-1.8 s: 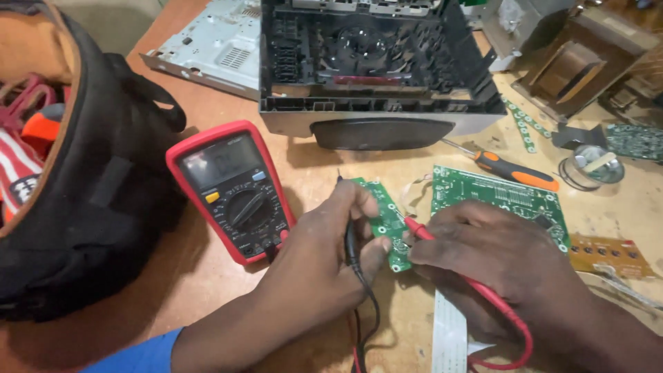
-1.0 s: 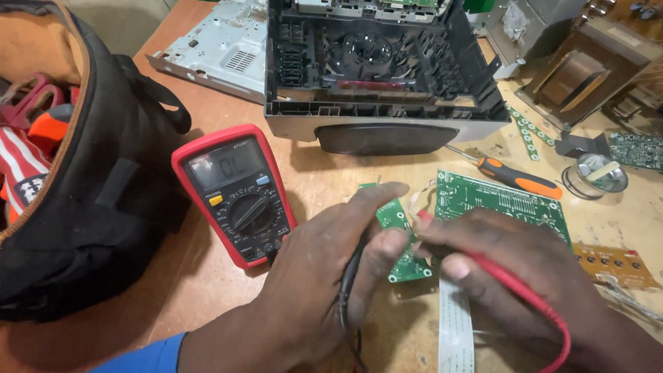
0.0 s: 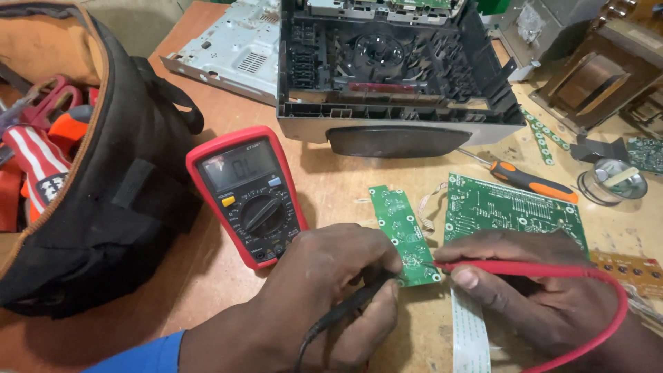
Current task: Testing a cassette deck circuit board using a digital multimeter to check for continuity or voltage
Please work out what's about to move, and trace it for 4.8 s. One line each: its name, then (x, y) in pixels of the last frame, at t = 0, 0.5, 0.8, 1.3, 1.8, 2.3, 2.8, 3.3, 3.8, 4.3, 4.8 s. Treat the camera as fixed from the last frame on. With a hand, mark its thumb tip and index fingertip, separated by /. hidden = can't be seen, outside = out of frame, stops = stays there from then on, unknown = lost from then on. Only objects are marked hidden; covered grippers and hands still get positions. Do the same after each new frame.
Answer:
red multimeter probe: (508, 268) (506, 266) (508, 264) (507, 262) (508, 262) (508, 261) (508, 263) (510, 261) (514, 256) (497, 290) (493, 293)
black multimeter probe: (360, 296) (360, 297) (360, 300) (360, 300) (361, 301) (361, 300) (360, 304) (360, 307) (334, 301) (336, 306) (343, 309)
narrow green circuit board: (402, 234) (402, 234) (402, 234) (402, 234) (402, 234) (402, 234) (402, 234) (407, 233) (409, 221) (418, 229) (421, 223)
left hand: (390, 291)/(395, 280) (391, 290)/(393, 279) (392, 288)/(394, 279) (390, 285)/(395, 277) (392, 285)/(395, 279) (396, 289)/(395, 280) (393, 290)/(394, 283) (359, 294)/(395, 274) (394, 258)/(403, 234) (401, 259)/(405, 235) (409, 260)/(412, 234)
right hand: (465, 277)/(442, 259) (462, 274)/(440, 257) (462, 271)/(441, 259) (462, 269)/(438, 256) (461, 269)/(437, 258) (461, 269)/(437, 258) (462, 272)/(438, 260) (468, 267)/(440, 252) (483, 256)/(443, 234) (416, 284)/(431, 261) (446, 262)/(439, 271)

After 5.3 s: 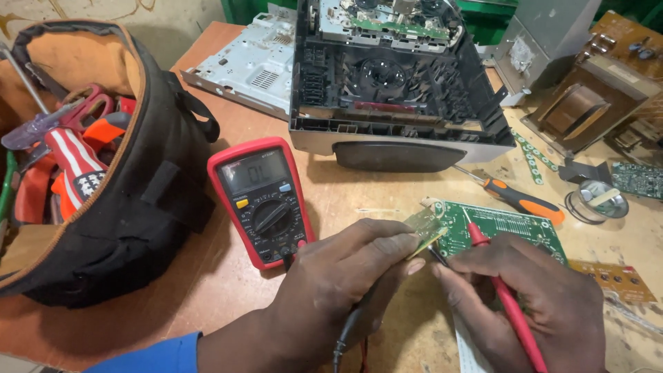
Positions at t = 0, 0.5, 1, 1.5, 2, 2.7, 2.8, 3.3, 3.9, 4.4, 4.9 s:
red multimeter probe: (506, 296) (501, 293) (496, 292) (493, 285) (531, 279) (528, 291) (526, 287) (532, 288) (529, 298) (519, 296) (519, 295)
black multimeter probe: (355, 313) (362, 320) (365, 321) (372, 325) (370, 329) (370, 307) (370, 306) (374, 307) (380, 314) (375, 319) (376, 319)
narrow green circuit board: (425, 231) (425, 231) (430, 233) (426, 232) (423, 249) (412, 253) (410, 251) stops
left hand: (407, 264)/(417, 241) (407, 272)/(417, 246) (401, 272)/(415, 245) (395, 286)/(418, 254) (424, 299)/(428, 276) (402, 291)/(398, 292) (404, 289)/(397, 296) (400, 299)/(394, 301) (404, 307)/(397, 306) (405, 302)/(391, 304) (404, 303)/(390, 307)
right hand: (435, 267)/(449, 272) (429, 279)/(436, 283) (427, 280)/(420, 281) (418, 296)/(456, 289) (495, 265)/(471, 259) (483, 289)/(466, 283) (482, 283)/(472, 284) (492, 283)/(482, 279) (479, 280)/(472, 303) (474, 283)/(464, 291) (470, 282)/(464, 293)

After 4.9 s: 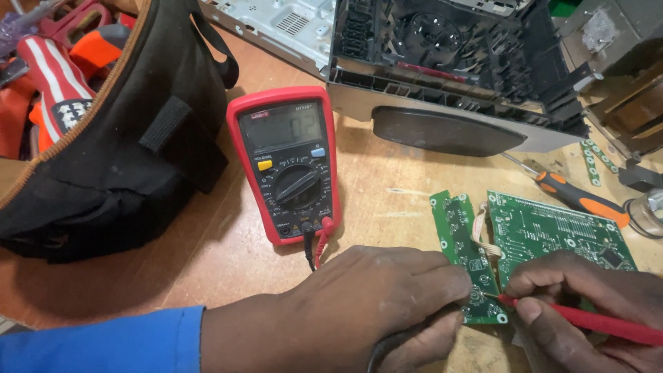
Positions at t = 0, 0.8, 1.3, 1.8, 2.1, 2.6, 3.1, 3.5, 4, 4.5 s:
red multimeter probe: (580, 317) (535, 305) (541, 310) (568, 308) (569, 310) (565, 308) (550, 299) (544, 308) (547, 306) (546, 311)
black multimeter probe: (416, 329) (413, 289) (407, 295) (413, 270) (416, 267) (417, 265) (435, 302) (436, 311) (413, 280) (413, 291)
narrow green circuit board: (467, 256) (463, 247) (455, 225) (462, 223) (462, 223) (464, 222) (470, 226) (457, 220) stops
large green circuit board: (557, 239) (557, 239) (557, 239) (557, 239) (557, 239) (557, 239) (593, 241) (594, 248) (603, 248) (604, 247)
left hand: (456, 317)/(434, 318) (462, 280)/(455, 285) (434, 293)/(457, 248) (422, 255)/(460, 230) (435, 261)/(459, 227) (428, 262)/(460, 219) (460, 294)/(490, 253) (459, 311)/(505, 266) (455, 270)/(448, 237) (462, 282)/(457, 258)
right hand: (519, 293)/(504, 302) (472, 319)/(480, 260) (484, 302)/(476, 272) (507, 282)/(503, 257) (507, 289)/(500, 257) (506, 290)/(500, 252) (491, 286)/(476, 254) (484, 296)/(464, 259) (483, 296)/(471, 269) (478, 291)/(471, 270)

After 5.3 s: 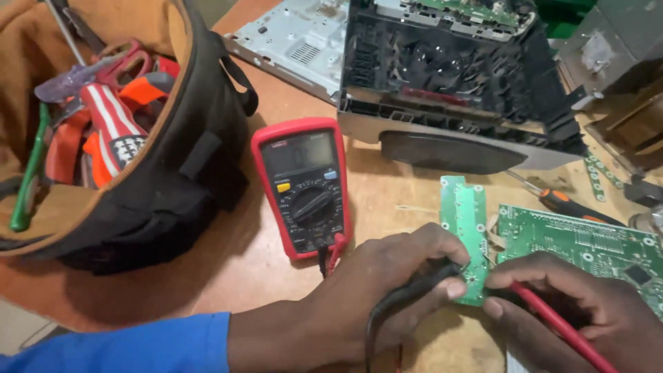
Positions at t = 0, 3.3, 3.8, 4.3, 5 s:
red multimeter probe: (547, 313) hidden hidden (569, 320) (563, 327)
black multimeter probe: (417, 287) (410, 263) (410, 267) (415, 283) (404, 286)
narrow green circuit board: (466, 236) (463, 247) (469, 249) (473, 256) (470, 258)
left hand: (460, 284)/(459, 270) (455, 270)/(450, 265) (457, 273)/(449, 267) (463, 285)/(458, 282) (458, 292)/(450, 279)

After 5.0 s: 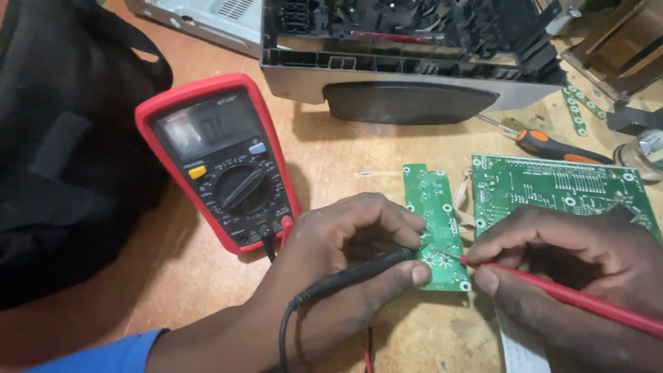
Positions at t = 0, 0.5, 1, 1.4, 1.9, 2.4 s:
red multimeter probe: (554, 290) (539, 252) (533, 288) (532, 295) (527, 297) (540, 272)
black multimeter probe: (357, 274) (355, 289) (347, 276) (356, 272) stops
left hand: (424, 272)/(414, 255) (427, 285)/(421, 273) (426, 271)/(414, 256) (430, 271)/(420, 257) (430, 269)/(420, 252) (421, 260)/(414, 250)
right hand: (473, 276)/(463, 263) (474, 251)/(462, 227) (450, 292)/(439, 259) (450, 292)/(449, 274) (445, 291)/(452, 279) (470, 263)/(469, 226)

